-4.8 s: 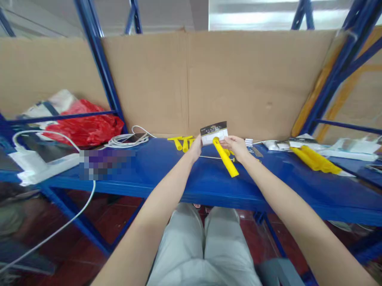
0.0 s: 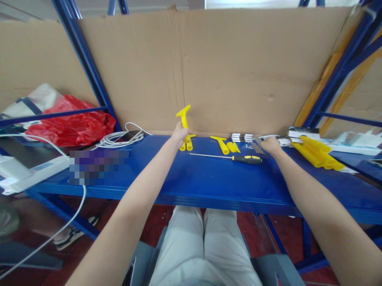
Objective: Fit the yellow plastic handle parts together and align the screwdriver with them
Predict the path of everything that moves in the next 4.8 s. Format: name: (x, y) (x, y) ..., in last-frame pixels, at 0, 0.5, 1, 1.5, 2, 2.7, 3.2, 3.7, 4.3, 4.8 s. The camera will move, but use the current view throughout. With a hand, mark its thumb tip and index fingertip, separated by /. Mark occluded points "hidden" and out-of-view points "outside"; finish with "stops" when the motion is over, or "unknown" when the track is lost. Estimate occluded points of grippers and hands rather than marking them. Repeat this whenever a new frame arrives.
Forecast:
yellow T-shaped plastic handle: hidden (195, 139) (202, 151) stops
flat metal scraper blade: (257, 148) (245, 136) (229, 137) (224, 141) (222, 142) stops
right hand: (256, 139)/(260, 148) (242, 135)/(250, 138) (227, 138)/(236, 143) (221, 143)/(231, 147) (221, 146)/(228, 148) (223, 147)/(230, 149) (223, 148)/(230, 148) (224, 150)/(230, 149) (232, 145)/(230, 145) (235, 149)/(237, 147)

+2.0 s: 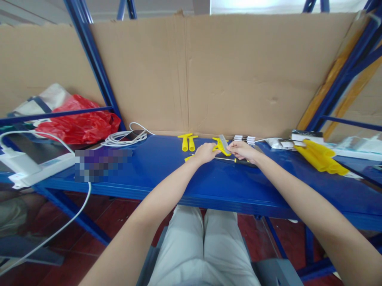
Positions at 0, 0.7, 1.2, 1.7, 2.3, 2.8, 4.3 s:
small yellow plastic clamp plate: (239, 150) (239, 150) (239, 150) (239, 150) (239, 150) (237, 148) (243, 138)
left hand: (220, 151)/(217, 149) (220, 151)/(225, 145) stops
right hand: (223, 147)/(230, 149) (225, 148)/(233, 150) (225, 150)/(233, 150) (226, 152)/(232, 151) (234, 147)/(232, 146) (237, 151)/(239, 149) (246, 133)/(246, 135)

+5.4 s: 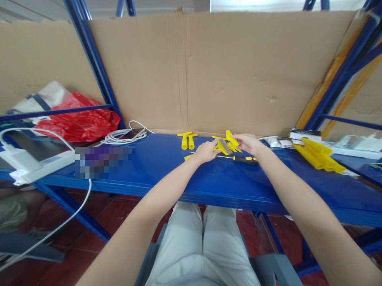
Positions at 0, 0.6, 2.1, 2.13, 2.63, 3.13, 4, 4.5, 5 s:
flat metal scraper blade: (226, 146) hidden hidden hidden (230, 149) (231, 151) (232, 151) (233, 155) (233, 156)
small yellow plastic clamp plate: (231, 138) (224, 145) (226, 149) (226, 149) (227, 150) (227, 152) stops
left hand: (219, 151)/(219, 138) (220, 150)/(218, 137) (220, 150)/(224, 145) (220, 150)/(224, 145) (220, 152)/(223, 147) (221, 153)/(224, 148) stops
right hand: (229, 137)/(231, 137) (220, 140)/(224, 144) (221, 142)/(228, 146) (222, 142)/(227, 146) (251, 148)/(244, 146) (251, 149)/(244, 148) unknown

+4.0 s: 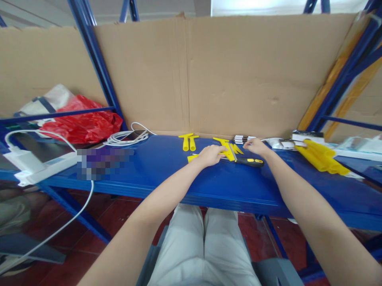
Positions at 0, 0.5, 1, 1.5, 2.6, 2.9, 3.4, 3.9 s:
left hand: (223, 155)/(227, 151) (224, 155)/(228, 150) (224, 155)/(228, 152) (225, 155)/(228, 151) (222, 153)/(224, 142) stops

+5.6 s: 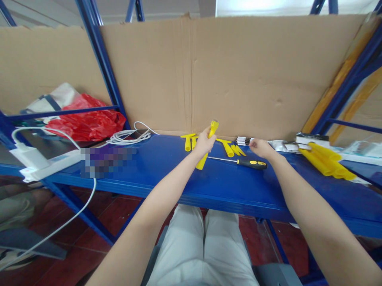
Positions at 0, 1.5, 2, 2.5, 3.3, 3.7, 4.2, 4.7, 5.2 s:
yellow T-shaped plastic handle: (207, 147) (209, 157) (208, 155) (207, 155) stops
small yellow plastic clamp plate: (214, 127) (215, 137) (211, 137) (209, 138) stops
long black-and-yellow screwdriver: (238, 162) (238, 162) (237, 160) (256, 136) (268, 133) (269, 133) (269, 133) (262, 133) (262, 133)
left hand: (215, 137)/(217, 129) (220, 147)/(219, 145) (215, 146)/(215, 143) (214, 147)/(214, 144) stops
right hand: (251, 147)/(247, 148) (230, 146)/(232, 143) (251, 167)/(253, 163) (274, 120)/(282, 126) (295, 119)/(297, 125) (295, 119)/(298, 124) (295, 120)/(298, 124) (295, 119)/(285, 127) (296, 119)/(292, 130)

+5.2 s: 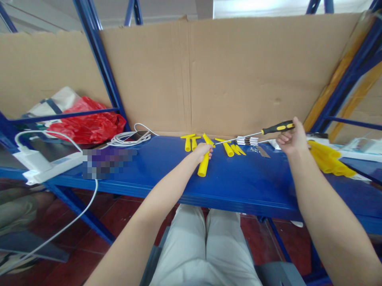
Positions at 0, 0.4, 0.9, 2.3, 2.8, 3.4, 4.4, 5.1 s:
right hand: (294, 117)/(291, 129) (287, 117)/(285, 125) (296, 114)/(286, 121) (289, 118)/(289, 128) (286, 116)/(288, 127) (287, 116)/(288, 128) (288, 115)/(290, 130) (290, 115)/(289, 126)

